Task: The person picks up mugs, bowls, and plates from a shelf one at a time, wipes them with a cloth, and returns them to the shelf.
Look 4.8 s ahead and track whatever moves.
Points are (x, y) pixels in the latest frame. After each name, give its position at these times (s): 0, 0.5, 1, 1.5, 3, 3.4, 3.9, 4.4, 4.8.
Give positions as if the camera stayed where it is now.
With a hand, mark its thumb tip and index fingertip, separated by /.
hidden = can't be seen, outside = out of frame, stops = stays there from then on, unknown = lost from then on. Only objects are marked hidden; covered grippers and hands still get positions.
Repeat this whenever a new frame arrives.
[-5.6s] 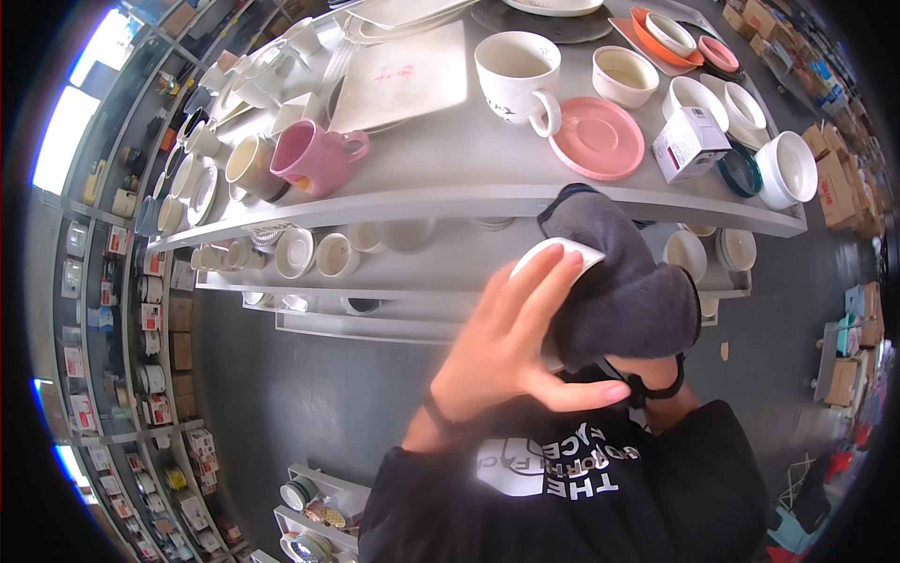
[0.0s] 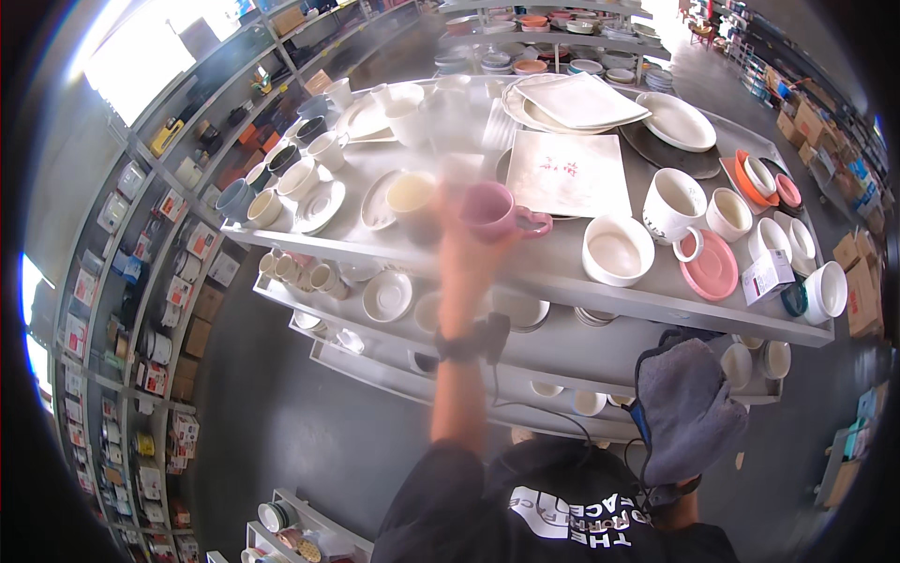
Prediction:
gray cleaning cloth: hidden hidden hidden hidden (647, 401) (531, 315) (460, 371) (489, 385) (511, 378)
pink mug: (489, 214) (493, 213) (586, 374) (637, 401) (595, 416) (487, 370) (380, 332) (413, 330) (430, 338)
left hand: (519, 233)/(439, 183) (524, 239)/(455, 168) (601, 380)/(501, 353) (567, 461)/(588, 354) (611, 440)/(551, 464) (536, 390)/(456, 356) (431, 356)/(368, 315) (431, 368)/(433, 301) (472, 394)/(440, 284)

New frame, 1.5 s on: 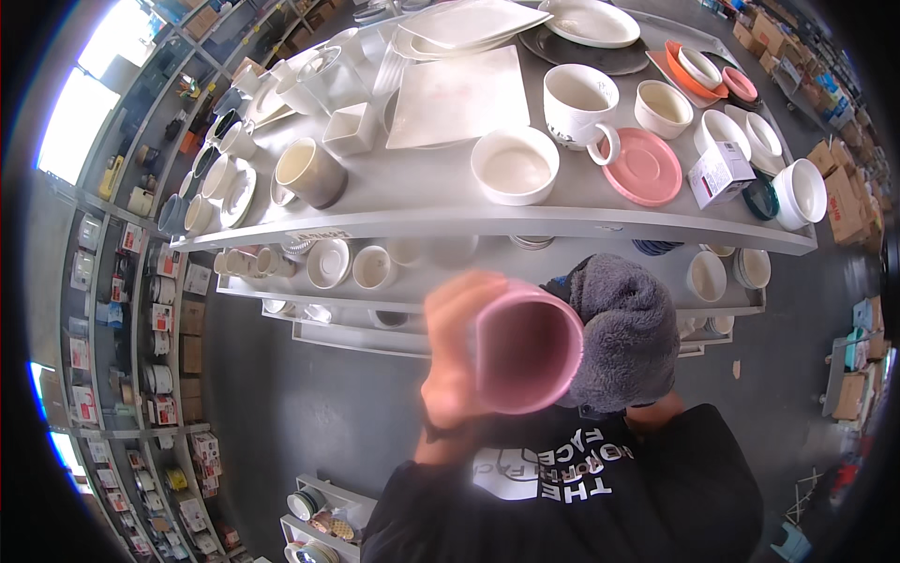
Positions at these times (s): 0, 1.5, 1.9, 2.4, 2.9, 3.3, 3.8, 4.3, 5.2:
gray cleaning cloth: hidden (583, 334) (431, 256) (373, 329) (409, 337) (418, 328) (484, 293) (502, 297) (516, 297)
pink mug: (527, 350) (486, 368) (375, 327) (282, 308) (303, 300) (321, 304) (329, 207) (390, 147) (393, 163)
left hand: (456, 424)/(473, 295) (524, 391)/(447, 425) (443, 339)/(346, 318) (342, 320)/(264, 296) (332, 334)/(324, 265) (386, 351)/(319, 249) (390, 232)/(271, 186) (436, 168)/(351, 117) (332, 189)/(264, 183)

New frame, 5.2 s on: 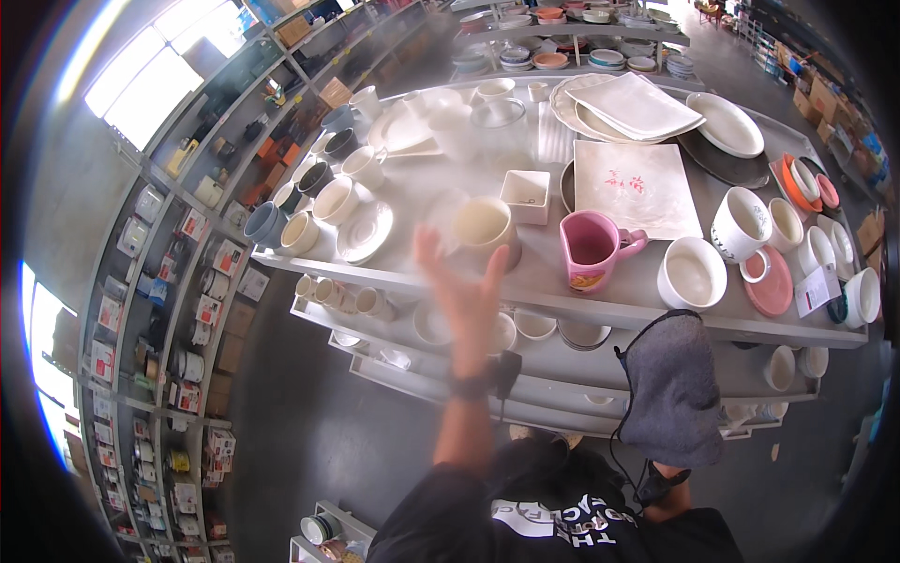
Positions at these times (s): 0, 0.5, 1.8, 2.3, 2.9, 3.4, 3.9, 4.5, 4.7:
gray cleaning cloth: (671, 390) (648, 390) (404, 370) (426, 404) (534, 401) (577, 410) (602, 399) (577, 382) (538, 388)
gray and cream cup: (485, 234) (460, 242) (334, 361) (357, 367) (461, 293) (516, 233) (529, 229) (503, 236) (503, 236)
left hand: (500, 255)/(426, 229) (497, 258)/(406, 222) (353, 402)/(305, 302) (370, 409)/(333, 300) (484, 336)/(413, 232) (532, 261)/(477, 189) (550, 257)/(509, 188) (449, 290)/(416, 260) (394, 322)/(373, 306)
right hand: (645, 397)/(660, 361) (620, 396)/(635, 357) (377, 371)/(394, 337) (391, 386)/(414, 352) (515, 399)/(563, 370) (567, 402)/(612, 377) (591, 415)/(629, 394) (567, 376)/(603, 348) (530, 368)/(571, 338)

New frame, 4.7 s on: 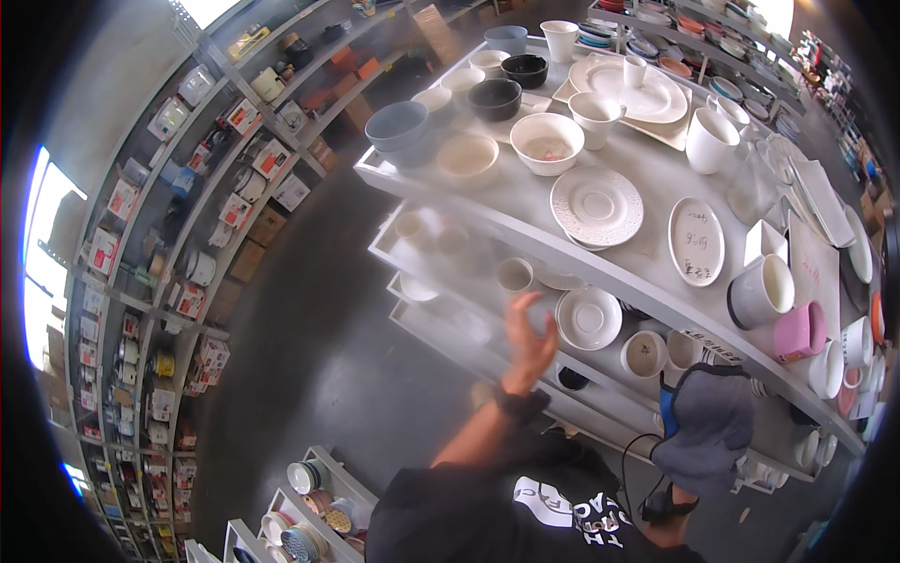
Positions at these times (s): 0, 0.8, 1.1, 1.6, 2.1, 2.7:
gray cleaning cloth: (706, 428) (555, 377) (567, 379) (533, 361) (537, 346) (535, 398)
stack of small white cups: (515, 277) (515, 277) (518, 278) (481, 322) (487, 310) (481, 336)
left hand: (553, 316)/(539, 292) (532, 312)/(525, 277) (531, 307)/(522, 271) (499, 371)/(531, 324) (484, 364)/(535, 322) (476, 393)/(527, 334)
right hand: (713, 411)/(739, 387) (540, 384)/(582, 360) (543, 383)/(573, 364) (515, 364)/(528, 350) (496, 363)/(509, 337) (510, 379)/(519, 351)

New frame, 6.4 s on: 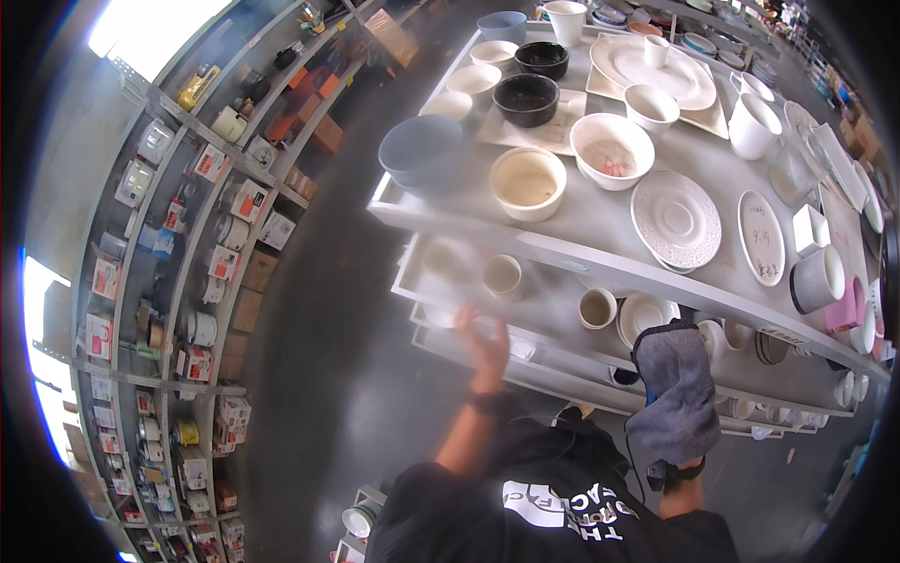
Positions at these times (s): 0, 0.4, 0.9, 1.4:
stack of small white cups: (443, 263) (443, 263) (454, 262) (381, 338)
left hand: (505, 324)/(474, 301) (470, 293)/(441, 260) (482, 289)/(470, 258) (415, 381)/(451, 333)

